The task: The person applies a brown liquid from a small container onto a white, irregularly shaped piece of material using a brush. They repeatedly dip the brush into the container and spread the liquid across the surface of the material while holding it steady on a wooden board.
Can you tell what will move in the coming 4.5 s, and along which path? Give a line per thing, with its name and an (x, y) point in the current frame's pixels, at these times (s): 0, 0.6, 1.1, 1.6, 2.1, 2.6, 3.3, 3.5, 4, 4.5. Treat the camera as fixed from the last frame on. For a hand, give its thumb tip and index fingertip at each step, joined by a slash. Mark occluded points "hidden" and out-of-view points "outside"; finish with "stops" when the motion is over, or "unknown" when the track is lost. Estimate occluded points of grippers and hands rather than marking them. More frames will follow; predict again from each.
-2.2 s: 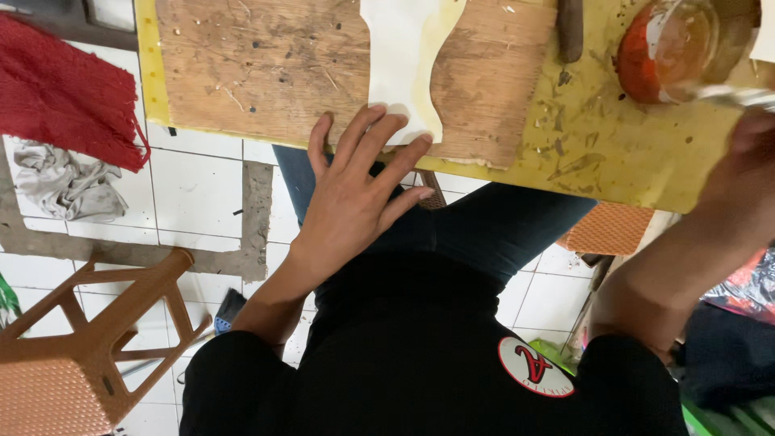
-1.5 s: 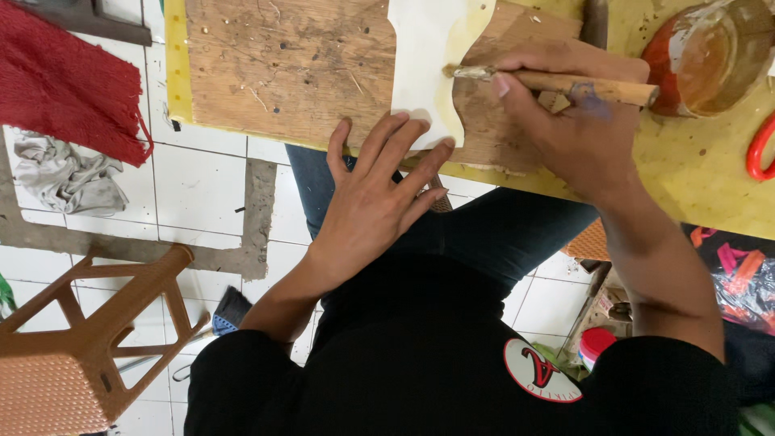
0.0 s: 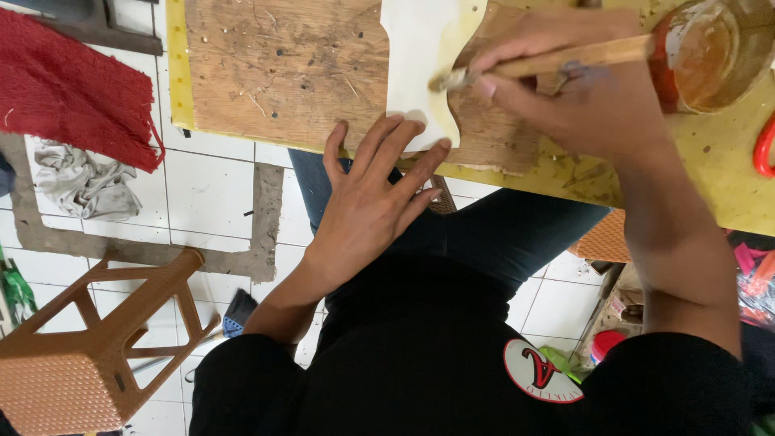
wooden-handled glue brush: (545, 63) (539, 90) (672, 93) (758, 94) (536, 176) (563, 186) (541, 137) (569, 133) (543, 159) (581, 149)
left hand: (437, 182)/(446, 145) (434, 182)/(446, 147) (436, 188)/(453, 154) (431, 198)/(430, 153) (430, 192)/(430, 151) (428, 191)/(430, 153) (429, 190)/(427, 157) stops
right hand: (484, 64)/(480, 65) (484, 94)/(482, 95) unknown

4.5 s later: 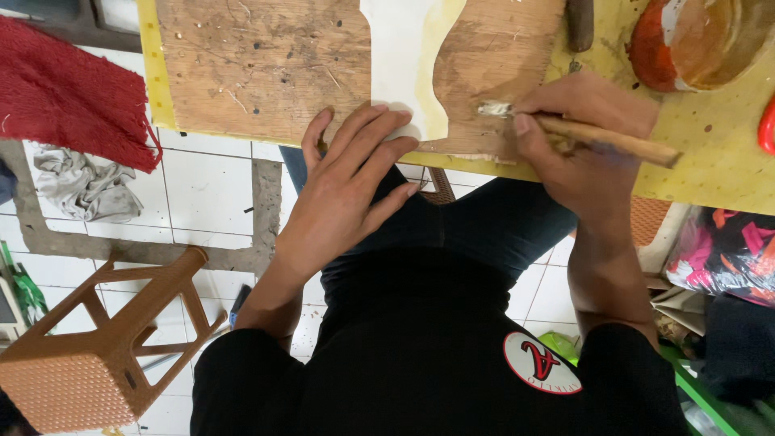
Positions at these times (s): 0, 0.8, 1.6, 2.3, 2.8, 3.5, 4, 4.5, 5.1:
wooden-handled glue brush: (576, 131) (539, 115) (545, 106) (728, 3) (740, 41) (753, 80) (723, 79) (593, 14) (594, 3)
large white shoe panel: (407, 61) (407, 61) (407, 61) (407, 51) (417, 63) (423, 84) (424, 86) (425, 75) (427, 79)
left hand: (420, 178)/(413, 149) (416, 178)/(411, 148) (418, 176)/(413, 146) (405, 148)/(408, 129) (394, 147)/(395, 149) (398, 215)/(392, 206) (419, 105)/(414, 68) (426, 96)/(420, 60) (427, 99)/(423, 61)
right hand: (506, 111)/(510, 117) (484, 99)/(480, 105) (483, 97)/(480, 92) outside/(649, 31) unknown

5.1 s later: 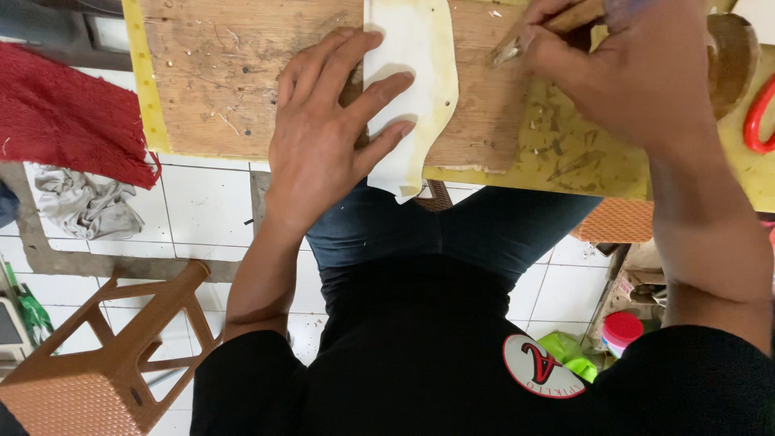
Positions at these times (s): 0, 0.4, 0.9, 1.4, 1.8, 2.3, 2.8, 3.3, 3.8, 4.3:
wooden-handled glue brush: (569, 19) (644, 24) outside outside outside outside outside outside outside (700, 180)
large white shoe panel: (412, 97) (414, 92) (420, 76) (445, 53) outside outside outside outside hidden hidden
curved white shoe panel: hidden hidden hidden outside outside outside outside outside outside (592, 100)
left hand: (413, 116)/(407, 80) (415, 114)/(407, 65) (393, 31)/outside outside outside unknown
right hand: (515, 26)/(520, 38) (596, 13)/(588, 37) (760, 82)/(717, 62) outside outside outside (774, 144)/outside outside outside (572, 168)/(710, 173)

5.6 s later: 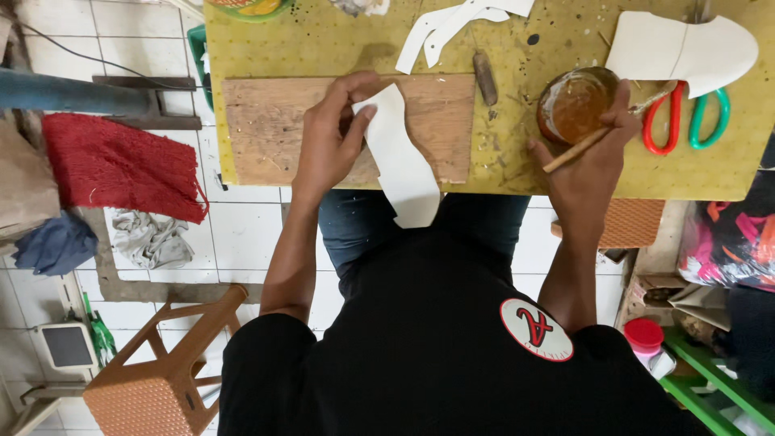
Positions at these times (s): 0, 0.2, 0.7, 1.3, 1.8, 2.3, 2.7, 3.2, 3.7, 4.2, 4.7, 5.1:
wooden-handled glue brush: (605, 130) (634, 124) (461, 52) (458, 61) (486, 62) (426, 115) (416, 111) (425, 112) (423, 120) (422, 123) (430, 112) (417, 109)
curved white shoe panel: (401, 157) (392, 149) (368, 150) (369, 155) stops
orange glue can: (578, 107) (589, 101) (410, 48) (346, 41) stops
left hand: (370, 107)/(372, 81) (377, 118)/(379, 85) (348, 98)/(358, 85) (343, 125)/(355, 107) (343, 125)/(356, 107) (356, 131)/(353, 114) stops
right hand: (531, 136)/(601, 119) (550, 125)/(625, 114) (404, 91)/(452, 47) (434, 46)/(429, 48) (459, 39)/(450, 55) (399, 108)/(397, 105) (389, 110)/(388, 102) (397, 106)/(396, 107) (396, 110)/(395, 110) (398, 116)/(394, 114) (402, 110)/(397, 107) (396, 101)/(390, 100)

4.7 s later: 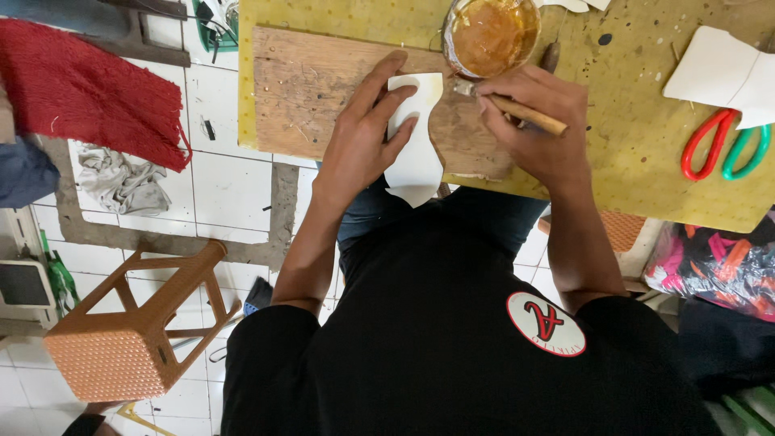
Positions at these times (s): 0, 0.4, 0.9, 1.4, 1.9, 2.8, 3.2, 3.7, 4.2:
wooden-handled glue brush: (509, 107) (493, 101) (583, 38) outside (531, 84) (488, 83) (483, 91) (489, 72) (490, 70)
curved white shoe panel: (414, 142) (414, 142) (414, 141) (404, 130) stops
left hand: (414, 111)/(412, 92) (414, 112)/(412, 92) (400, 100)/(411, 75) (392, 81)/(396, 63) stops
right hand: (475, 98)/(473, 95) (469, 87)/(465, 85) (547, 28)/(548, 29) (574, 2)/(569, 12) (500, 69)/(495, 63) (455, 79)/(453, 77) (451, 80)/(451, 82) (459, 66)/(460, 67) (459, 60)/(460, 56)

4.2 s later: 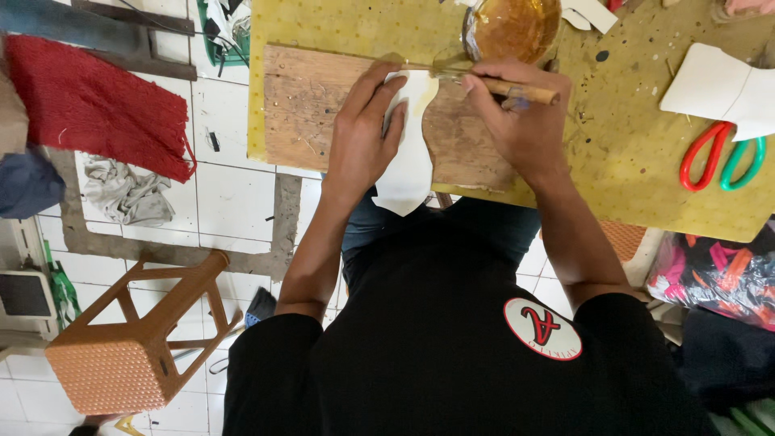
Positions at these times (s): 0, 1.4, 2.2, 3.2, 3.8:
wooden-handled glue brush: (495, 86) (505, 98) (592, 40) (494, 95) (494, 91)
curved white shoe panel: (409, 143) (410, 142) (406, 126) stops
left hand: (400, 99)/(405, 79) (401, 98)/(406, 77) (413, 117)/(404, 81) (435, 142)/(403, 82) (434, 143)/(403, 82)
right hand: (465, 76)/(466, 73) (474, 94)/(477, 97) (571, 18)/(552, 33) (455, 94)/(454, 101) (451, 93)/(449, 98)

